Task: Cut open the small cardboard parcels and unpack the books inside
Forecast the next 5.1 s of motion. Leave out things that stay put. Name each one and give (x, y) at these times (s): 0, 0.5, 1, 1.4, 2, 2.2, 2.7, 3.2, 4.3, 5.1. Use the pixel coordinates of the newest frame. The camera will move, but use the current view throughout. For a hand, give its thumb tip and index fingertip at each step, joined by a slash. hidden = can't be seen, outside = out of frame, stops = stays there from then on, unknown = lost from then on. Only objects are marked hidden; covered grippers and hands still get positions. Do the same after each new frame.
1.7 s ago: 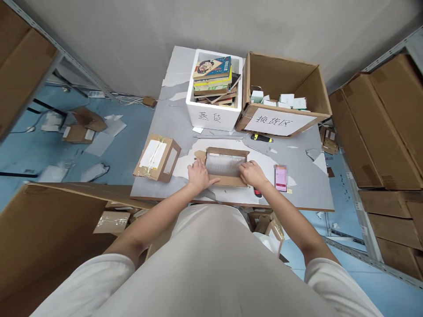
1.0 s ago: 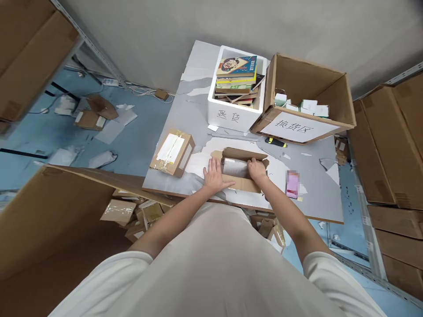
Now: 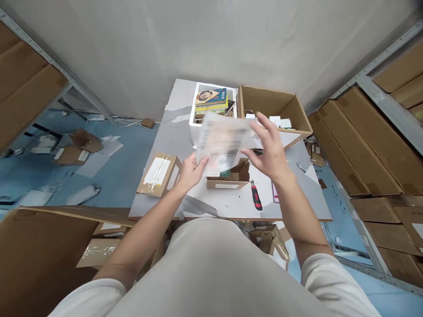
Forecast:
white foam wrapping sheet: (223, 144) (203, 137) (184, 178) (180, 181) (180, 181) (180, 181) (180, 181) (180, 181) (180, 181) (184, 177)
green and yellow book: (223, 146) (209, 145) (231, 150) (226, 157) (238, 164) (243, 164) (239, 152) (242, 158) (231, 154) (214, 93)
left hand: (208, 158)/(208, 156) (198, 157)/(201, 154) (171, 183)/(165, 171) (213, 173)/(214, 169) (220, 170)/(221, 167) (229, 169)/(232, 168) (223, 167)/(219, 163) (225, 169)/(225, 165) (217, 169)/(217, 171) (189, 194)/(181, 185)
right hand: (247, 145)/(246, 130) (223, 172)/(222, 157) (241, 169)/(243, 161) (236, 175)/(237, 167) (266, 140)/(257, 139) (258, 137)/(250, 130) (256, 134)/(253, 132) (268, 130)/(257, 128) (253, 133)/(251, 137) (225, 97)/(225, 95)

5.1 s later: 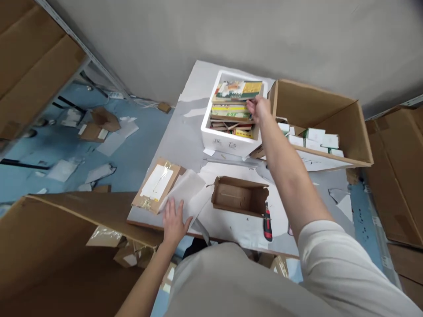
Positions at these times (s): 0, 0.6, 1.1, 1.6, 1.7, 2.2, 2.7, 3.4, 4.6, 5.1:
open small cardboard box: (240, 196) (240, 196) (237, 194) (260, 209) (281, 224) outside outside hidden hidden hidden
white foam wrapping sheet: (187, 194) (187, 194) (198, 197) (226, 217) (238, 236) outside (283, 296) hidden hidden hidden
taped cardboard parcel with white labels: (158, 186) (158, 186) (158, 186) (158, 186) (158, 186) (158, 186) (158, 186) (163, 186) (237, 211) (237, 207)
left hand: (191, 216)/(183, 203) (197, 203)/(198, 203) (213, 207)/(214, 202) (235, 221)/(228, 217) (251, 236)/(243, 229) outside (267, 275)/(264, 259) (155, 207)/(152, 202) (224, 222)/(218, 204) (219, 224)/(218, 212)
right hand: (254, 97)/(254, 95) (272, 220)/(274, 212) (247, 218)/(251, 206) unknown

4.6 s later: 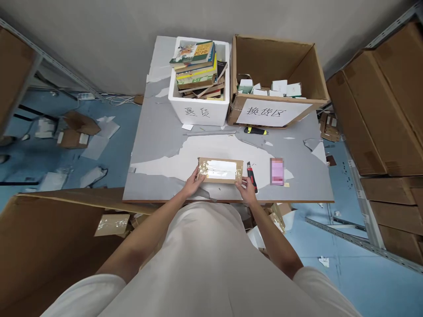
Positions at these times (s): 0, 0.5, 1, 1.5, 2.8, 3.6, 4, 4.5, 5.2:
taped cardboard parcel with white labels: (220, 171) (220, 169) (219, 170) (218, 170) (218, 172) (218, 175) (220, 169) (218, 163) (217, 165)
red and black utility knife: (252, 177) (252, 177) (252, 177) (252, 177) (252, 177) (252, 177) (252, 177) (252, 177) (230, 156)
left hand: (206, 178)/(200, 166) (203, 181)/(202, 174) (197, 173)/(199, 173) (200, 183)/(199, 175) (199, 178)/(198, 177) (201, 190)/(200, 184) (204, 177)/(199, 171) (202, 170)/(197, 166) (211, 175)/(214, 169)
right hand: (237, 183)/(240, 179) (235, 182)/(239, 174) (239, 175)/(237, 174) (233, 187)/(236, 175) (236, 182)/(235, 177) (235, 192)/(238, 177) (240, 172)/(237, 177) (242, 167)/(238, 171) (238, 165)/(232, 154)

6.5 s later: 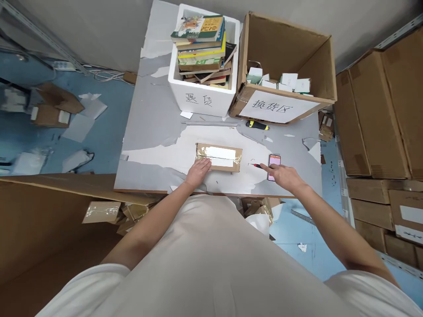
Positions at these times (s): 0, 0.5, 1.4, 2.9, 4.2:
red and black utility knife: (262, 166) (255, 169) (254, 182) (243, 173) (247, 161)
left hand: (210, 170)/(213, 164) (212, 174)/(209, 145) (213, 172)/(209, 148) (213, 133)/(214, 127) (209, 167)/(206, 139)
right hand: (272, 174)/(260, 164) (256, 172)/(253, 165) (256, 187)/(251, 178) (238, 176)/(238, 173) (245, 172)/(246, 160)

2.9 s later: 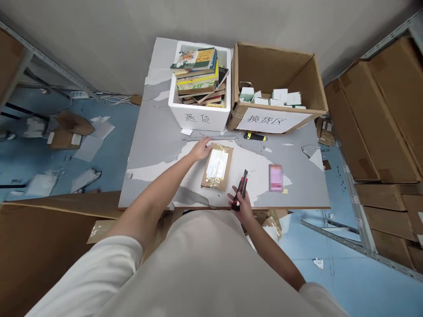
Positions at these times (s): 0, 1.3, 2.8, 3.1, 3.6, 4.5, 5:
taped cardboard parcel with white labels: (217, 166) (217, 169) (217, 165) (217, 164) (214, 165) (213, 177) (214, 176)
red and black utility knife: (241, 189) (243, 178) (239, 175) (243, 179) (241, 169) (240, 183) (241, 173)
left hand: (211, 150)/(212, 144) (208, 183)/(205, 156) (211, 178)/(205, 154) (211, 179)/(205, 153) (200, 180)/(194, 167) (194, 195)/(195, 185) (199, 182)/(193, 174)
right hand: (237, 191)/(238, 188) (245, 187)/(245, 174) (243, 185)/(243, 172) (248, 188)/(247, 175) (241, 170)/(241, 167) (240, 186)/(240, 184) (241, 178)/(242, 173)

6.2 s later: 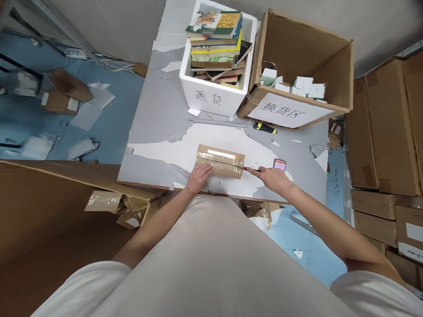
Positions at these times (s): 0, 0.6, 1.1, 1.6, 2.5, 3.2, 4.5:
red and black utility knife: (252, 170) (255, 176) (254, 175) (252, 188) (245, 141) (247, 154) (249, 173)
left hand: (208, 174)/(215, 171) (214, 176)/(212, 148) (214, 177)/(213, 147) (214, 174)/(213, 147) (213, 181)/(213, 166) (201, 160)/(192, 153) (212, 169)/(210, 140)
right hand: (264, 175)/(246, 167) (257, 183)/(256, 171) (255, 181)/(256, 170) (256, 193)/(253, 181) (246, 142)/(246, 140) (247, 158)/(248, 154) (250, 177)/(250, 165)

